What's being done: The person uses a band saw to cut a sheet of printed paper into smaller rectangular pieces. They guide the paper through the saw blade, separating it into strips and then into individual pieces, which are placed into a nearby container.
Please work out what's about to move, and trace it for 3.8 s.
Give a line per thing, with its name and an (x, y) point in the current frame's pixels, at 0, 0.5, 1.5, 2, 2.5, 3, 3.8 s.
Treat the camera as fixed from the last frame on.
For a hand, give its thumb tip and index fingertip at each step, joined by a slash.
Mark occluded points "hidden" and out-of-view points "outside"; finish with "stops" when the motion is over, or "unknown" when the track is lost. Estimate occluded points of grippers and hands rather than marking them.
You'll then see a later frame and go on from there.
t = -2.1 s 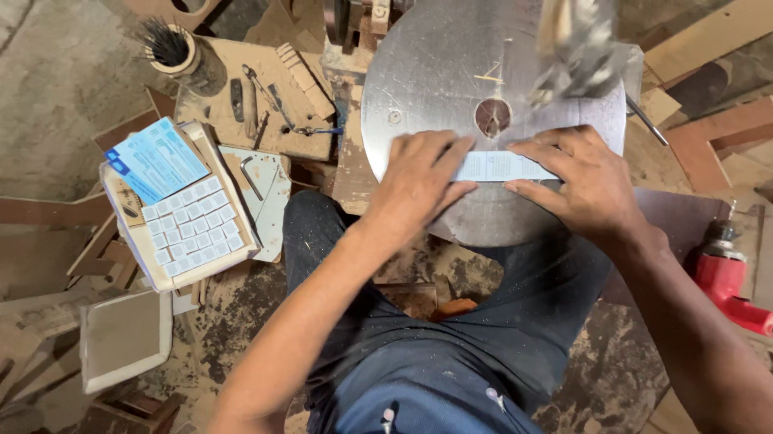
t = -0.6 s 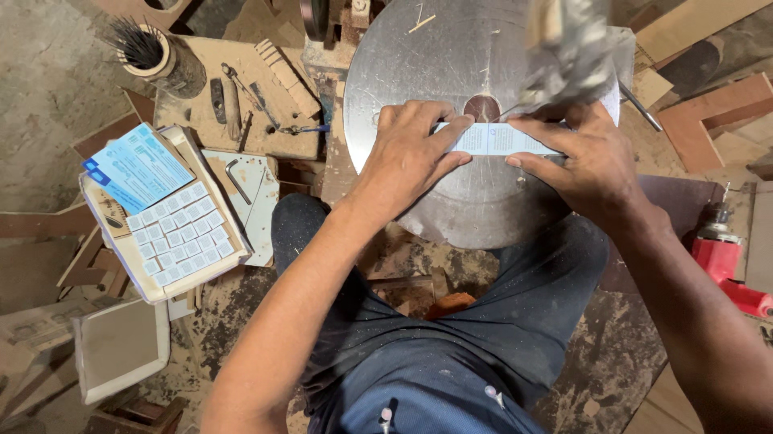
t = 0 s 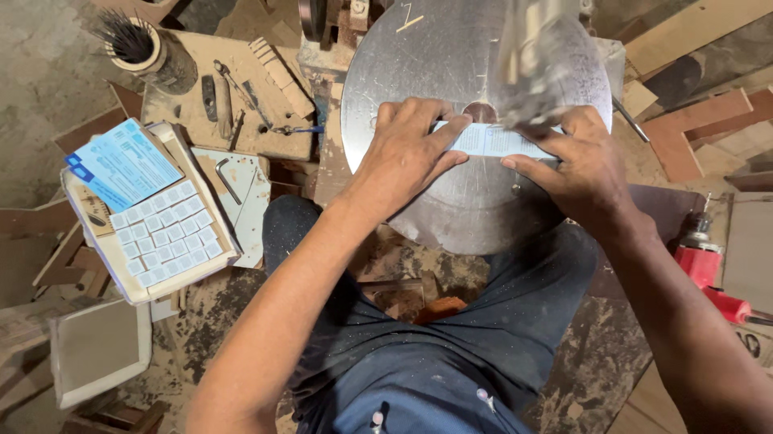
light blue printed paper strip: (486, 140) (482, 136) (488, 129) (488, 126) (457, 124) (427, 115) (427, 115)
short light blue printed paper piece: hidden hidden hidden hidden (531, 143) (520, 215) (261, 218)
left hand: (467, 163)/(468, 118) (466, 160)/(466, 115) (467, 155)/(469, 110) (467, 150)/(470, 109) (469, 152)/(470, 97) (495, 226)/(510, 186) (275, 236)/(258, 217)
right hand: (509, 169)/(518, 136) (509, 165)/(521, 136) (512, 158)/(522, 131) (509, 154)/(515, 123) (520, 165)/(528, 137) (521, 238)/(532, 162) (516, 246)/(521, 230)

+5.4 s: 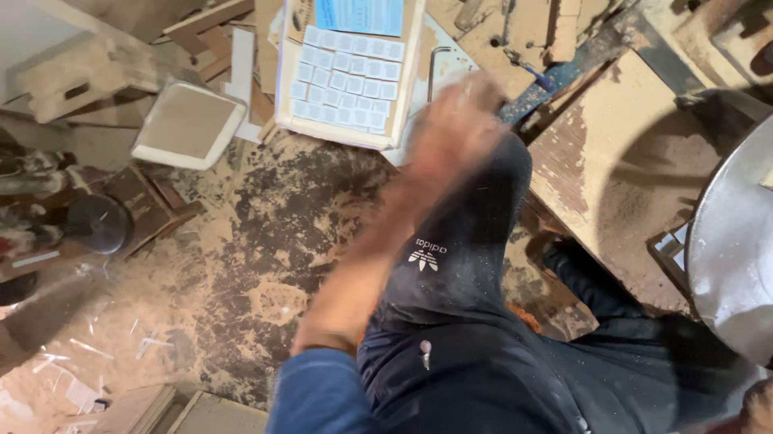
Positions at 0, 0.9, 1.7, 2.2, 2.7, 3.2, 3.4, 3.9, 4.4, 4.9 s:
left hand: (486, 131)/(499, 86) outside outside outside outside outside outside outside outside outside

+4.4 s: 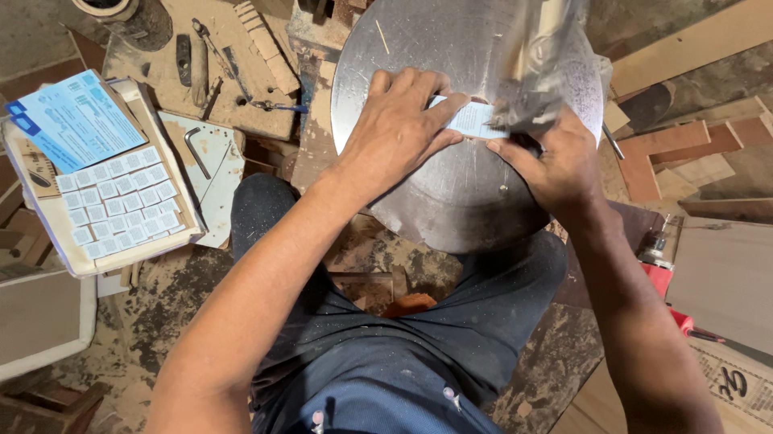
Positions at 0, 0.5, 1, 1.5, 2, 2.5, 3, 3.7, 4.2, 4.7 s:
light blue printed paper strip: (467, 117) (470, 114) (471, 111) (475, 162) (482, 143) (484, 143) (484, 140) (484, 135) stops
left hand: (460, 144)/(465, 97) (459, 140)/(464, 97) (457, 136)/(466, 92) (458, 182)/(466, 133) (450, 162)/(456, 121) (450, 160)/(455, 117) (452, 160)/(456, 115) (452, 154)/(455, 107) stops
right hand: (491, 149)/(502, 115) (491, 147)/(502, 121) (491, 143)/(505, 114) (484, 188)/(489, 144) (487, 171)/(494, 132) (487, 169)/(497, 130) (486, 167)/(497, 127) (486, 162)/(498, 124) (489, 163)/(502, 133) (490, 158)/(496, 125)

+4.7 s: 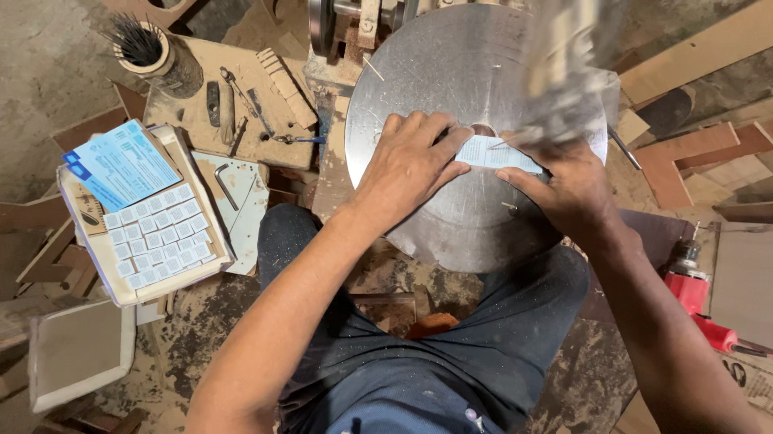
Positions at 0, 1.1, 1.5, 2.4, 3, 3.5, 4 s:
light blue printed paper strip: (496, 154) (495, 143) (489, 141) (486, 200) (482, 214) (470, 217) (457, 210)
left hand: (467, 173)/(469, 130) (468, 164)/(467, 121) (468, 161)/(469, 120) (460, 226)/(472, 165) (448, 211)/(456, 190) (424, 218)/(441, 188) (473, 244)/(443, 169)
right hand: (503, 179)/(507, 147) (500, 170)/(518, 150) (501, 167)/(508, 138) (484, 222)/(494, 175) (483, 234)/(503, 172) (458, 232)/(466, 195) (473, 246)/(488, 166)

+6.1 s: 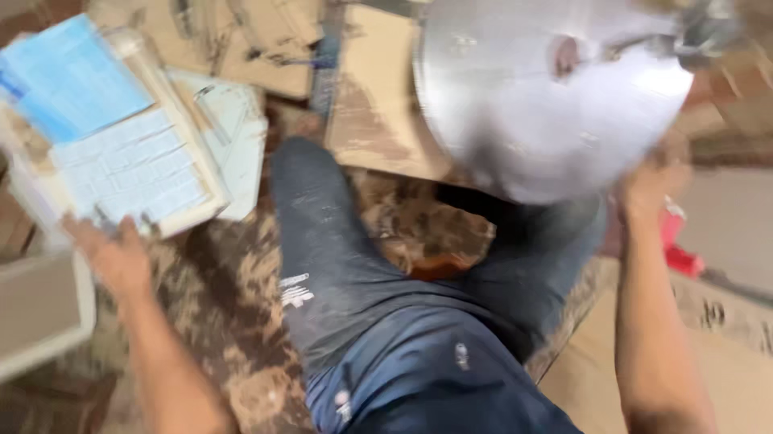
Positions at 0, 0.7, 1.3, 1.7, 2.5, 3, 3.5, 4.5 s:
long light blue printed paper strip: hidden hidden (515, 207) (522, 102) (510, 74) (509, 70) (509, 69) (505, 63)
left hand: (136, 222)/(77, 219) (367, 270)/(330, 235) (555, 256)/(579, 217) (550, 133)/(566, 87) (552, 102)/(561, 53) (554, 102)/(560, 52) (550, 104)/(558, 50) (552, 97)/(561, 42)
right hand: (637, 156)/(642, 141) (569, 157)/(586, 139) (574, 216)/(576, 181) (595, 140)/(604, 99) (582, 112)/(594, 69) (582, 111)/(593, 68) (583, 110)/(596, 66) (575, 107)/(587, 73)

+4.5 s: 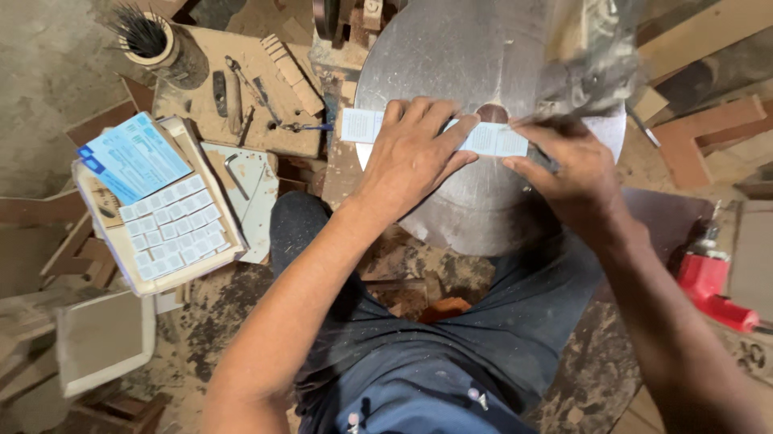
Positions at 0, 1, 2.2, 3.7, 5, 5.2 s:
long light blue printed paper strip: (435, 133) (441, 128) (448, 166) (490, 146) (496, 139) (495, 137)
left hand: (475, 161)/(473, 116) (476, 155)/(474, 110) (478, 193)/(476, 144) (467, 168)/(467, 126) (472, 161)/(473, 118) (472, 159)/(474, 114)
right hand: (509, 165)/(519, 134) (510, 160)/(517, 125) (511, 194)/(516, 142) (511, 173)/(518, 136) (519, 167)/(528, 135) (517, 164)/(527, 129)

